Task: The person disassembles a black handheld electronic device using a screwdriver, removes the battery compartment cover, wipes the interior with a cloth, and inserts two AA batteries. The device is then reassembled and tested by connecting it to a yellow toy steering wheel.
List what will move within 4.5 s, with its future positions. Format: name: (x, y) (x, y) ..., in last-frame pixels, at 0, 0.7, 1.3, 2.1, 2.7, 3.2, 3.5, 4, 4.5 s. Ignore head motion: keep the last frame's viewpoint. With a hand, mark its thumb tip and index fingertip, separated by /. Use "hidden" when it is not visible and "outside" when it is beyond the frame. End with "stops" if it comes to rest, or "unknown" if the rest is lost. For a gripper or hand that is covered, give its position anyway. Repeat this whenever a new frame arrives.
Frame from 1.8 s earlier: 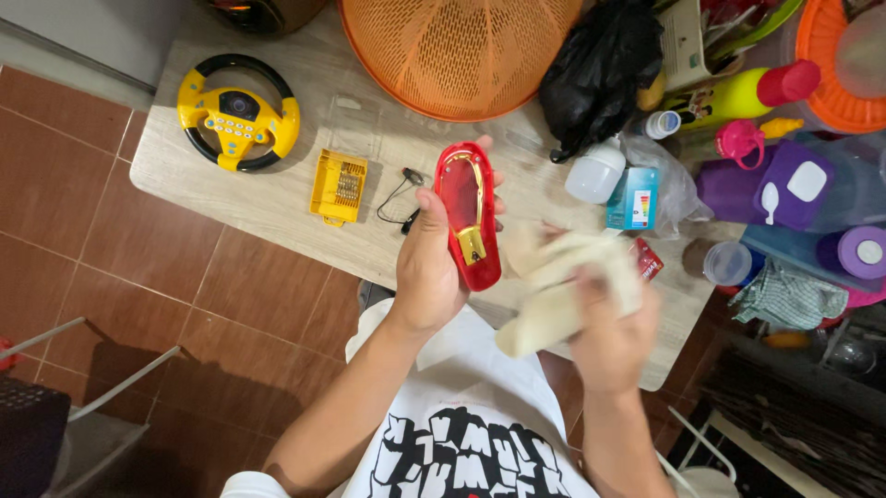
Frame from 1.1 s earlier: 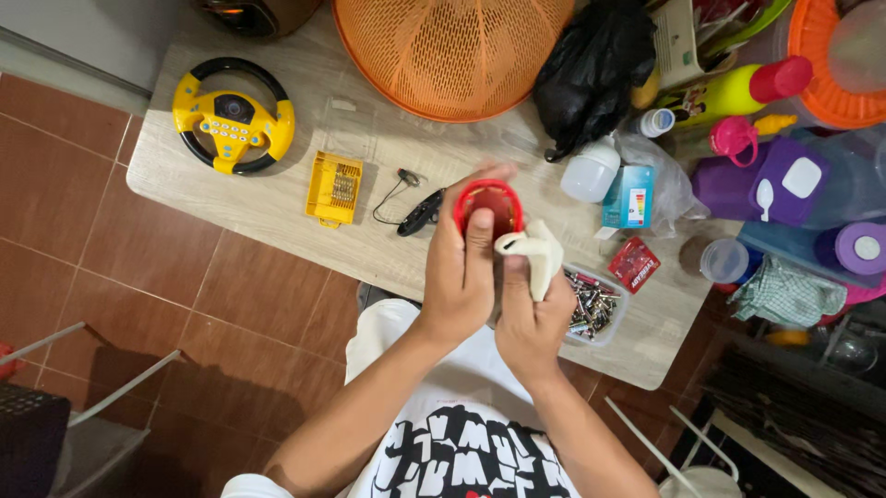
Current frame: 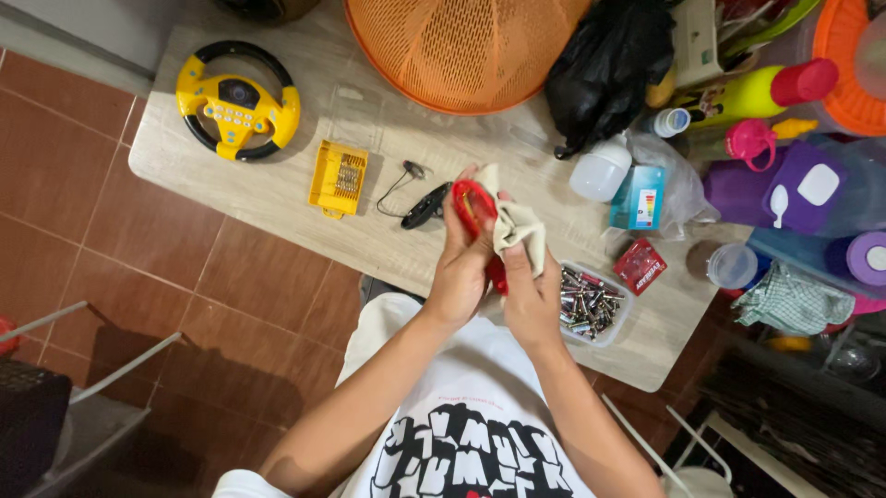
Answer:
red plastic cover with gold trim: (479, 225) (481, 212) (467, 208) (437, 201) stops
beige cloth: (515, 225) (520, 181) (496, 181) (496, 181) (496, 181) (496, 181) (496, 181) (496, 181) (518, 184)
black handheld device with strap: (425, 206) (425, 206) (404, 202) (378, 200) (349, 204) (360, 219) (365, 225) (347, 235) (319, 242)
left hand: (488, 218)/(473, 174) (480, 193)/(478, 186) (464, 239)/(447, 224) (365, 224)/(377, 204) (359, 231)/(398, 191) (373, 245)/(406, 195) (371, 247)/(411, 195) (371, 247)/(412, 202) (356, 241)/(400, 192)
right hand: (512, 244)/(504, 214) (536, 175)/(543, 182) (447, 206)/(430, 179) (428, 243)/(434, 204) (430, 275)/(472, 229) (424, 299)/(481, 253) (419, 308)/(482, 260) (499, 196)/(512, 163) (536, 185)/(539, 170)

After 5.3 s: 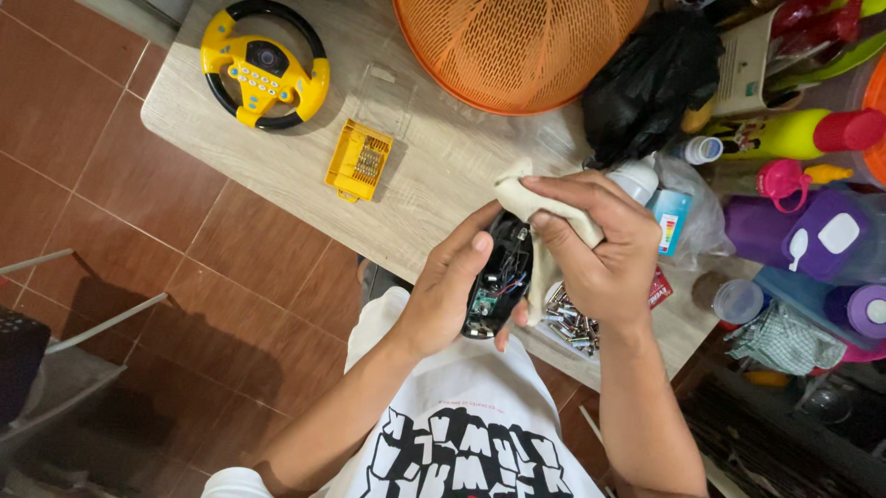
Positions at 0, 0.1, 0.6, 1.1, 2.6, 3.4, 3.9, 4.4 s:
beige cloth: (551, 216) (556, 209) (617, 190) (590, 295) (602, 196) (623, 222) stops
black handheld device with strap: (498, 274) (501, 270) (502, 267) (493, 228) (535, 258) (561, 296) (577, 313) (563, 306)
left hand: (484, 236)/(516, 196) (480, 233)/(517, 193) (473, 233)/(517, 196) (448, 197)/(484, 157) (510, 247)/(532, 189) (551, 272)/(572, 266) (566, 293)/(580, 281) (545, 292)/(568, 281)
right hand: (539, 215)/(538, 186) (550, 201)/(546, 177) (626, 185)/(631, 149) (605, 287)/(609, 261) (634, 220)/(637, 205) (589, 338)/(593, 332) (577, 299)/(591, 290) (600, 323)/(611, 313)

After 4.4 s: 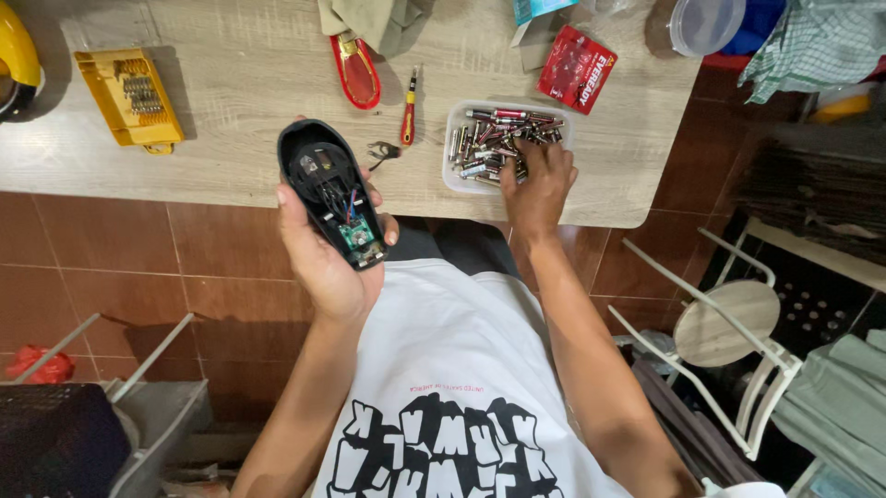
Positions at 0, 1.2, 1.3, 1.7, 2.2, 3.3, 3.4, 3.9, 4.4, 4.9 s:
black handheld device with strap: (332, 194) (305, 215) (315, 213) (338, 209) (354, 213) (345, 215) (331, 215) (314, 230) (312, 223) (320, 220)
black AA battery: hidden (572, 138) (576, 147) (614, 146) (621, 196) (517, 288) (517, 332) (530, 338) (534, 304) (550, 314)
left hand: (272, 194)/(329, 154) (243, 216)/(302, 175) (255, 215)/(307, 171) (276, 218)/(339, 166) (285, 218)/(344, 148) (270, 231)/(345, 156) (255, 234)/(340, 166) (235, 250)/(321, 178) (229, 245)/(300, 154) (242, 234)/(328, 169)
right hand: (510, 162)/(519, 142) (584, 116)/(581, 104) (589, 128)/(587, 116) (625, 162)/(634, 145) (634, 218)/(654, 186) (524, 311)/(496, 263) (526, 339)/(496, 312) (534, 341)/(521, 320) (565, 312)/(559, 241) (570, 347)/(582, 277)

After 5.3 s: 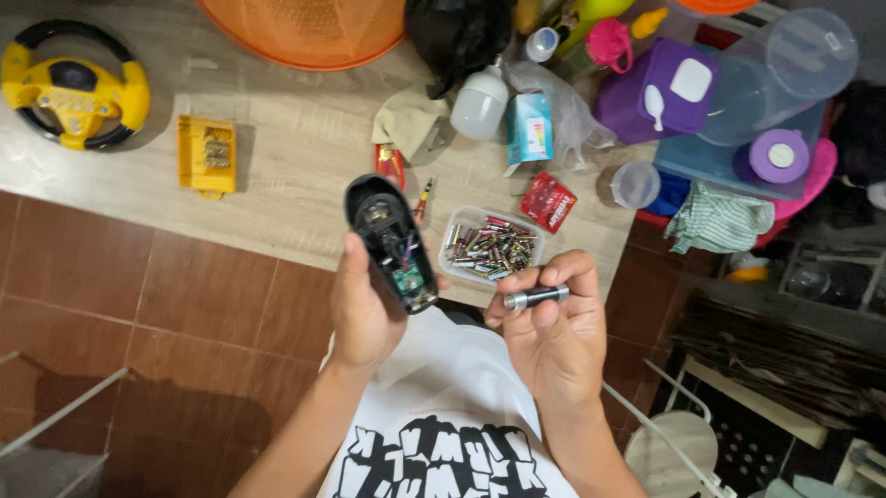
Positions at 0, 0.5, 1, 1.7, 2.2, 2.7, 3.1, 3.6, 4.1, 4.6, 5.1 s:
black handheld device with strap: (392, 243) (408, 236) (429, 261) (459, 295) (451, 279) (450, 265) (448, 262) (446, 254) stops
black AA battery: (536, 296) (509, 293) (549, 321) (579, 346) (532, 339) (472, 316) (464, 302) (451, 291) (441, 287) (431, 283) (431, 283)
left hand: (345, 236)/(402, 211) (353, 231)/(413, 208) (371, 246)/(443, 221) (400, 271)/(481, 274) (407, 267)/(457, 247) (414, 267)/(445, 226) (420, 265)/(443, 221) (417, 263)/(440, 217) (409, 261)/(435, 211) stops
right hand: (551, 309)/(553, 280) (513, 306)/(538, 298) (568, 313)/(561, 309) (609, 336)/(607, 335) (548, 321)/(548, 306) (485, 317)/(498, 304) (460, 316)/(487, 299) (448, 303)/(469, 296) (441, 300)/(458, 285) (435, 295)/(440, 287) (431, 303)/(430, 285)

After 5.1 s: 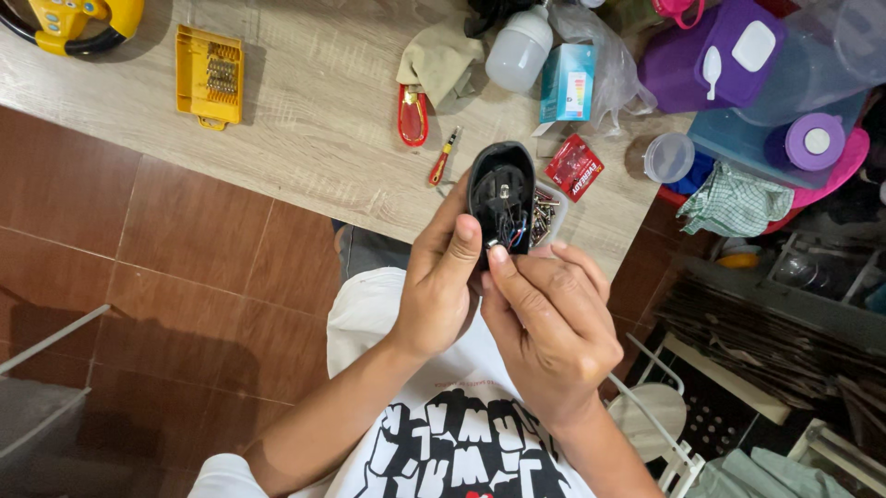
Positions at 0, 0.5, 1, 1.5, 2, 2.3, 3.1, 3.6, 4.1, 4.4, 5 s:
black handheld device with strap: (500, 212) (481, 200) (437, 193) (360, 178) (402, 176) (409, 175) (481, 222) (504, 266) (495, 278) stops
black AA battery: (493, 248) (475, 244) (438, 233) (365, 216) (400, 210) (406, 210) (472, 261) (493, 308) (490, 319) stops
silver and blue AA battery: hidden hidden hidden hidden hidden (486, 216) (552, 288) (593, 319) (592, 314) stops
left hand: (468, 216)/(492, 161) (431, 186)/(493, 172) (412, 196)/(443, 157) (355, 195)/(360, 143) (388, 165)/(414, 134) (383, 161)/(421, 150) (522, 285)/(500, 192) (565, 337)/(537, 231) (564, 339)/(533, 245) (565, 329)/(531, 229) (563, 327)/(533, 242)
right hand: (487, 269)/(496, 250) (610, 238)/(604, 214) (572, 224)/(561, 210) (564, 205)/(562, 197) (473, 224)/(484, 190) (473, 222)/(490, 202) (548, 300)/(578, 293) (580, 335)/(632, 308) (611, 331)/(616, 301) (599, 323)/(613, 295) (614, 329)/(626, 295)

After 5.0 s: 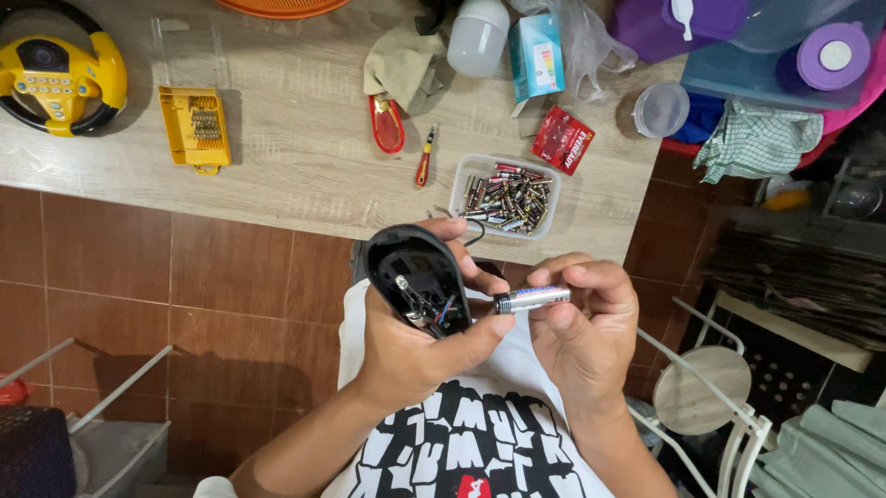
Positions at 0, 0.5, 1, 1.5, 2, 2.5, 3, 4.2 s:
black handheld device with strap: (419, 281) (412, 272) (416, 285) (429, 278) (442, 258) (441, 256) (428, 259) (388, 250)
black AA battery: (424, 324) (416, 315) (418, 326) (428, 315) (442, 300) (444, 300) (435, 309) (408, 294)
silver and blue AA battery: (532, 299) (526, 298) (530, 298) (535, 297) (572, 287) (556, 285) (538, 276) (457, 284)
left hand: (501, 324)/(459, 241) (495, 321)/(454, 227) (501, 323)/(458, 239) (505, 332)/(472, 240) (379, 255)/(468, 209) (371, 243)/(466, 219) (377, 284)/(428, 201) (373, 266)/(388, 222)
right hand: (564, 317)/(575, 278) (553, 316)/(580, 280) (560, 308)/(580, 271) (560, 306)/(583, 273) (594, 290)/(595, 253) (592, 269)/(581, 258) (568, 287)/(575, 280) (467, 300)/(459, 249)

